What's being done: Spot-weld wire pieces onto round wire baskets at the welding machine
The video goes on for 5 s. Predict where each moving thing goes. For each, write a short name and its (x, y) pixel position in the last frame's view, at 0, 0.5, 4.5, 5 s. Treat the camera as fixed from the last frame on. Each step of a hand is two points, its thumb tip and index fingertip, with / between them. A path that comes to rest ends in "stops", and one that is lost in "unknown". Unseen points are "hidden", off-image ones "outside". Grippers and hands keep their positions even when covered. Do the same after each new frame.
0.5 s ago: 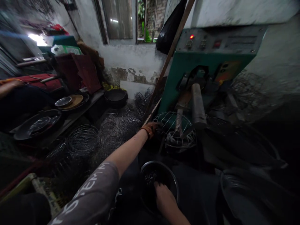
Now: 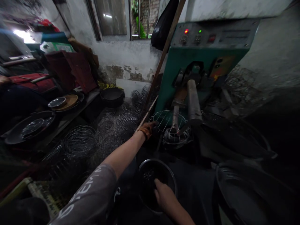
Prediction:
left hand: (154, 120)/(150, 118) (158, 125)/(152, 125) unknown

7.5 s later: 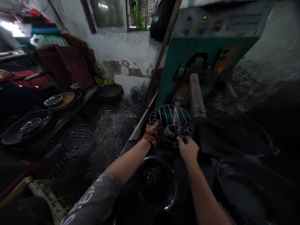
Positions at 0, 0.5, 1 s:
round wire basket: hidden (167, 128) (161, 133)
right hand: (178, 136)/(178, 137) (177, 154)/(176, 153) (170, 158)/(167, 156)

